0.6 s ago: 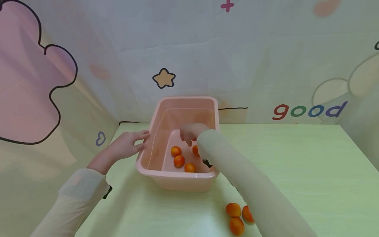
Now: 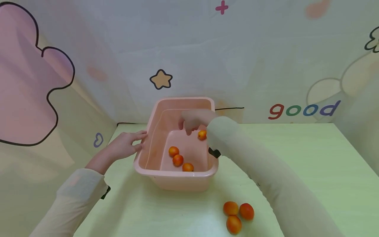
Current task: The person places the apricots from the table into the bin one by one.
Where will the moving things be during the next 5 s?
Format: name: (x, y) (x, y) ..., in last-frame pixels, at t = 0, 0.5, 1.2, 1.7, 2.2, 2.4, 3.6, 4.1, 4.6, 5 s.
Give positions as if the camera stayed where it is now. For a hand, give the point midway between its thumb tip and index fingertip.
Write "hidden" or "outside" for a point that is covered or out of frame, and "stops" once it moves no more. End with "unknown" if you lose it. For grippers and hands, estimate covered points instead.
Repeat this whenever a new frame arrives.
reddish apricot: (246, 211) (246, 211) (246, 211) (246, 211) (246, 211) (246, 211) (247, 199) (246, 181) (245, 165) (242, 154)
right hand: (186, 132) (197, 129) (223, 140) (232, 157) (238, 177) (240, 185) (244, 195) (243, 180) (241, 164) (238, 153)

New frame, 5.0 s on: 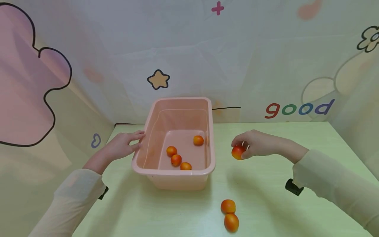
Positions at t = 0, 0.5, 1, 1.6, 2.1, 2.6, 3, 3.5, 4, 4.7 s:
reddish apricot: (239, 152) (231, 140) (219, 131) (198, 125) (186, 126) (182, 131) (182, 135) (185, 143) (186, 145) (188, 153)
right hand: (235, 151) (228, 141) (216, 133) (198, 126) (186, 128) (181, 131) (180, 135) (181, 138) (184, 141) (180, 139)

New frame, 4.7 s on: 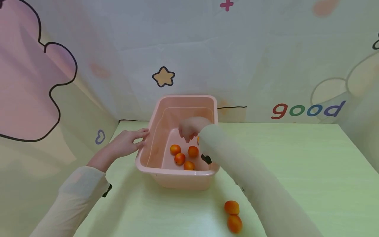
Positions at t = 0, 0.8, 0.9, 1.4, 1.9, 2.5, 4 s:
orange apricot: (232, 207) (232, 207) (232, 207) (232, 207) (232, 207) (232, 207) (234, 188)
right hand: (185, 138) (201, 129) (207, 128) (229, 142) (228, 166) (227, 190) (232, 184)

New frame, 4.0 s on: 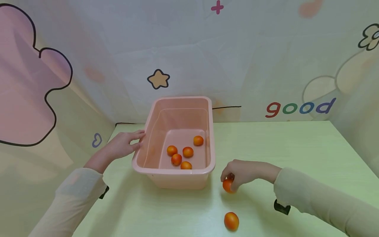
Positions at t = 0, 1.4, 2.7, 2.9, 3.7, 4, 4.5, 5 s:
orange apricot: (229, 186) (221, 141) (183, 124) (180, 123) (176, 127) (175, 130) (176, 134) (172, 134)
right hand: (228, 182) (218, 142) (183, 125) (180, 125) (176, 128) (176, 131) (175, 135) (179, 138)

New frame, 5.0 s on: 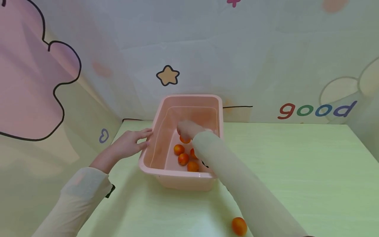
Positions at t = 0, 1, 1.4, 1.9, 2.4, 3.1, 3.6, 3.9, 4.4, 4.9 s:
oval orange apricot: (239, 226) (239, 226) (239, 226) (239, 226) (239, 226) (239, 226) (239, 226) (240, 226) (239, 224) (241, 212)

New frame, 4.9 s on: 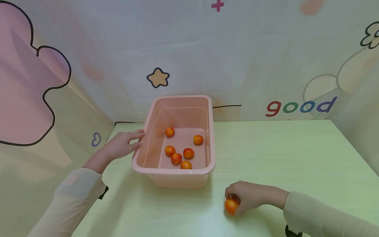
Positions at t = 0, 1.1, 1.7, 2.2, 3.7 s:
oval orange apricot: (232, 206) (234, 167) (228, 143) (212, 130) (176, 121)
right hand: (233, 201) (235, 167) (228, 144) (213, 132) (178, 123)

